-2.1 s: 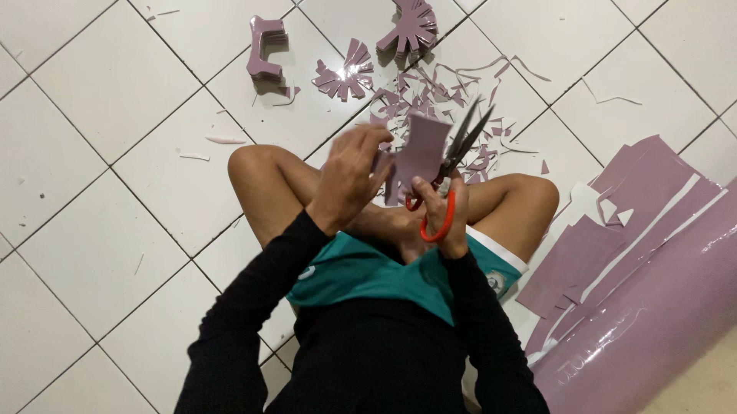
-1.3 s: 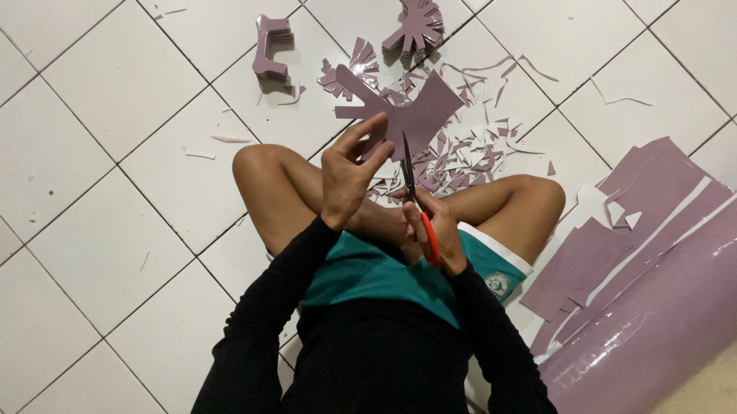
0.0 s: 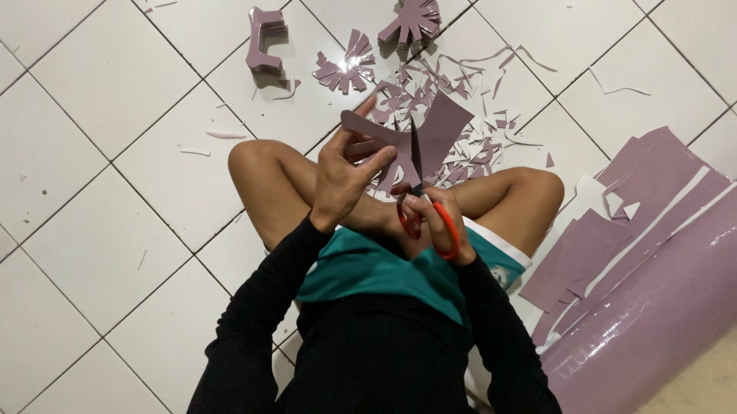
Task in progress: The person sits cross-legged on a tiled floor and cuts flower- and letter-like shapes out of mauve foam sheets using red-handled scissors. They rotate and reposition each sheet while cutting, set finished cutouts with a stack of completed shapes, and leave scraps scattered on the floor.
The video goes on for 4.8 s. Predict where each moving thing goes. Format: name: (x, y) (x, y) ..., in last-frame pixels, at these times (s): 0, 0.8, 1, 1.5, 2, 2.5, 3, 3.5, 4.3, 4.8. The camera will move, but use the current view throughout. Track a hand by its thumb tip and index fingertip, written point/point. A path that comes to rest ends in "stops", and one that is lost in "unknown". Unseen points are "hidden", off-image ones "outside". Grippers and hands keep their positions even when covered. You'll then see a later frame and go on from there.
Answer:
red-handled scissors: (419, 191) (425, 211) (426, 215) (423, 221) (424, 200) (453, 174) (420, 202) (408, 196) (415, 191) (417, 194)
mauve flower-shaped sheet piece: (408, 143) (406, 160) (408, 159) (413, 161) (380, 165) (411, 164) (367, 101) (385, 119) (399, 146) (399, 149)
left hand: (391, 153)/(370, 105) (387, 154)/(390, 149) (397, 152)/(390, 135) (400, 152)/(394, 140) (377, 158)/(377, 146) (397, 171)/(391, 143) (371, 128)/(361, 100) (390, 149)/(378, 114) (386, 151)/(343, 92) (384, 157)/(382, 130)
right hand: (410, 196)/(398, 205) (433, 190)/(409, 214) (428, 189)/(400, 197) (426, 187)/(408, 212) (412, 205)/(406, 198) (421, 169)/(434, 174) (408, 204)/(403, 196) (400, 198)/(389, 190) (403, 197)/(391, 192) (414, 200)/(404, 212)

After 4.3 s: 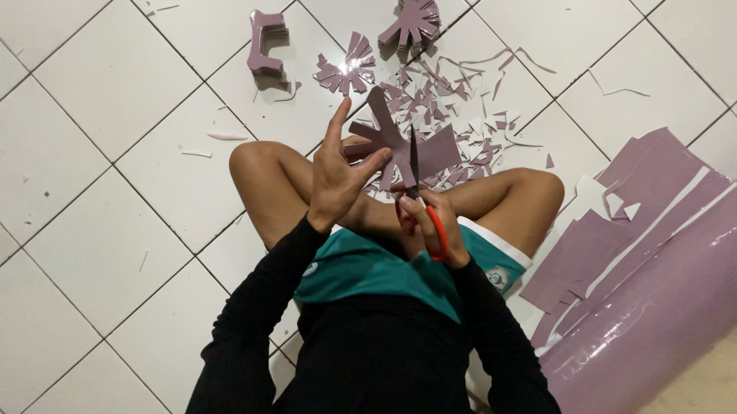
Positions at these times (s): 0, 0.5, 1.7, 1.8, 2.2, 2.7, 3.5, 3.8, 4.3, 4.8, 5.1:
red-handled scissors: (416, 192) (417, 195) (423, 226) (421, 231) (431, 197) (409, 192) (411, 192) (413, 190) stops
mauve flower-shaped sheet piece: (400, 147) (399, 150) (413, 168) (413, 170) (319, 93) (362, 104) (376, 118) (382, 127) (393, 145) (401, 150) (400, 155)
left hand: (387, 152)/(343, 94) (385, 157)/(382, 131) (402, 156)/(392, 128) (402, 156)/(394, 129) (333, 103)/(328, 99) (382, 141)/(377, 138) (382, 143)/(380, 139) (388, 155)/(385, 145) (393, 148)/(374, 83) (390, 160)/(400, 123) (395, 157)/(398, 125)
right hand: (404, 197)/(392, 192) (415, 201)/(404, 213) (416, 198)/(401, 217) (413, 200)/(403, 218) (422, 195)/(409, 204) (397, 191)/(388, 182) (402, 194)/(389, 194) (409, 196)/(389, 194) (411, 200)/(391, 199) (411, 193)/(404, 209) (410, 195)/(417, 220)

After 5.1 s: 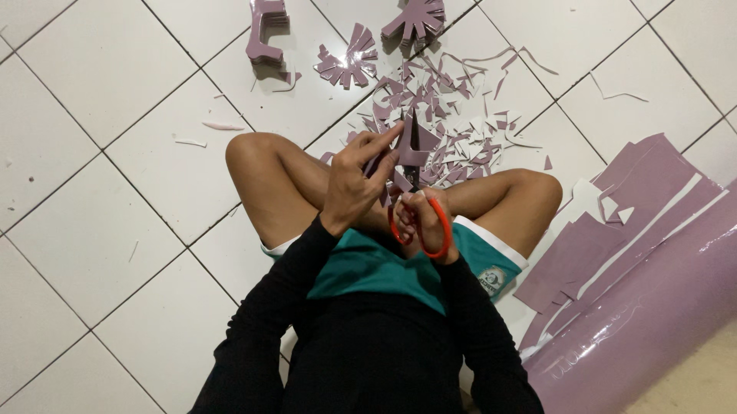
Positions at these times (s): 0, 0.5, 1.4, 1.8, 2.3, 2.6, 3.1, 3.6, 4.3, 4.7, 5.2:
red-handled scissors: (413, 184) (428, 190) (444, 200) (461, 180) (458, 181) (457, 179) (461, 166) (461, 164) (407, 156) stops
mauve flower-shaped sheet piece: (401, 152) (394, 156) (368, 185) (396, 105) (416, 12) (416, 12) (416, 12) (416, 12) (416, 12) (416, 12) (422, 14)
left hand: (396, 154)/(400, 121) (387, 154)/(399, 124) (369, 178)/(385, 156) (391, 87)/(385, 94) (411, 27)/outside (396, 46)/(393, 20) (340, 115)/(335, 107) (377, 138)/(376, 133) (326, 107)/(324, 102) (360, 74)/(351, 48) (404, 48)/(404, 33)
right hand: (409, 192)/(415, 218) (417, 191)/(405, 196) (433, 206)/(433, 216) (452, 185)/(444, 199) (449, 187)/(440, 200) (448, 187)/(438, 199) (453, 172)/(443, 184) (448, 155)/(437, 166) (395, 165)/(414, 154) (435, 51)/(444, 20) (422, 48)/(432, 37)

